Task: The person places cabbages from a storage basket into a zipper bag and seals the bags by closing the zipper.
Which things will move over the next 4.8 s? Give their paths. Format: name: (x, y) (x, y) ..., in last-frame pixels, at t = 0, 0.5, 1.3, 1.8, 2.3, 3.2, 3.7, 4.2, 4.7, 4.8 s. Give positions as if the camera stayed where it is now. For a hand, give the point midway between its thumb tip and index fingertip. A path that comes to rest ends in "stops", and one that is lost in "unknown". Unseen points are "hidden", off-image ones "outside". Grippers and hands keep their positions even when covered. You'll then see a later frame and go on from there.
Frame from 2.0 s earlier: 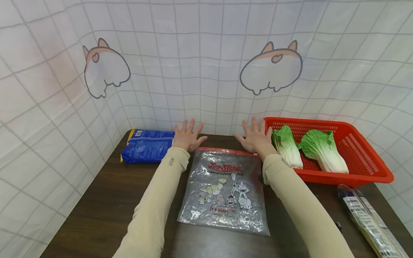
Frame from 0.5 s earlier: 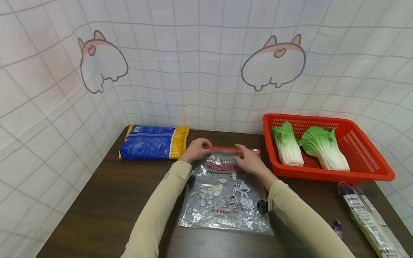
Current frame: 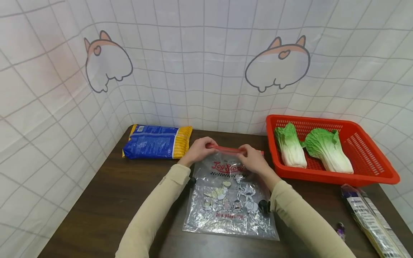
clear Toy Story zipper bag with red seal: (231, 192) (234, 194) (238, 202) (234, 174) (242, 134) (232, 150) (234, 149) (233, 147) stops
left hand: (216, 148) (210, 146) (211, 162) (210, 133) (226, 127) (226, 133) (227, 136) (218, 139) (214, 137) (215, 140)
right hand: (236, 151) (236, 154) (234, 159) (238, 146) (249, 142) (242, 161) (246, 161) stops

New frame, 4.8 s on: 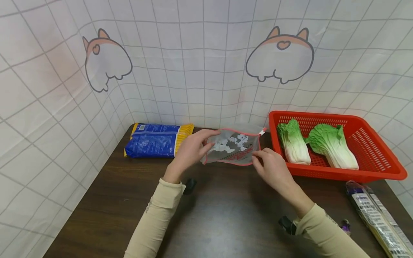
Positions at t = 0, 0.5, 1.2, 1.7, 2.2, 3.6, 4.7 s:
right hand: (250, 155) (247, 157) (253, 152) (294, 115) (302, 120) (289, 139) (291, 141)

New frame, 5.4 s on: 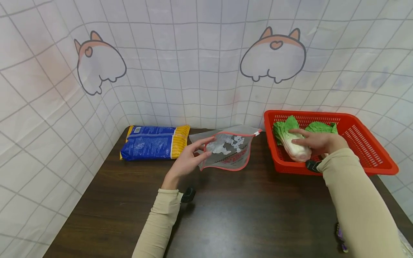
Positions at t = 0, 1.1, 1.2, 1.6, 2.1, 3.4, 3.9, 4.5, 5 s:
green and white napa cabbage: (292, 140) (287, 124) (287, 123) (288, 124) (285, 131) (245, 158) (247, 164) (245, 162) (244, 155)
right hand: (285, 136) (285, 125) (284, 126) (288, 129) (291, 143) (260, 164) (254, 171) (244, 164) (240, 154)

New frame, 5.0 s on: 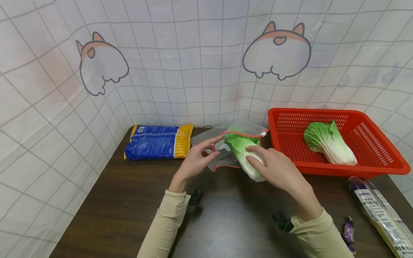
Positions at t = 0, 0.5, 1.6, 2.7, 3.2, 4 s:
clear Toy Story zipper bag with red seal: (230, 145) (229, 145) (226, 140) (227, 151) (232, 140) (238, 129)
green and white napa cabbage: (247, 154) (245, 148) (234, 135) (230, 151) (236, 140) (239, 133)
left hand: (220, 144) (223, 146) (223, 146) (219, 141) (208, 135) (208, 149)
right hand: (243, 154) (242, 147) (230, 138) (248, 150) (254, 117) (259, 100)

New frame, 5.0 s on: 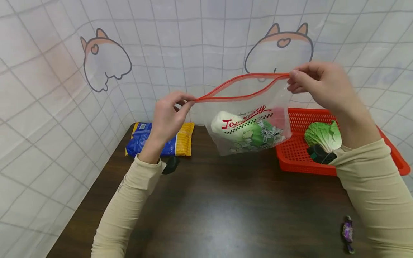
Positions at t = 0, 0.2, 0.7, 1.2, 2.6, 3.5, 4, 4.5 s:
clear Toy Story zipper bag with red seal: (245, 117) (241, 117) (251, 123) (246, 134) (234, 139) (237, 125) (236, 139) (236, 140)
green and white napa cabbage: (242, 130) (237, 130) (246, 138) (245, 147) (223, 151) (233, 139) (225, 139) (225, 139)
left hand: (196, 103) (193, 99) (204, 110) (217, 126) (222, 113) (213, 113) (224, 134) (224, 133)
right hand: (284, 82) (286, 83) (285, 84) (274, 92) (256, 148) (254, 118) (254, 144) (256, 147)

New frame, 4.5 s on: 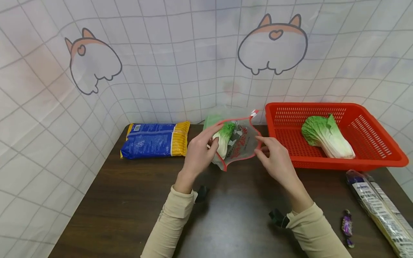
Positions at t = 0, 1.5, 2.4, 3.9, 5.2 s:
right hand: (253, 144) (254, 150) (253, 149) (310, 118) (323, 133)

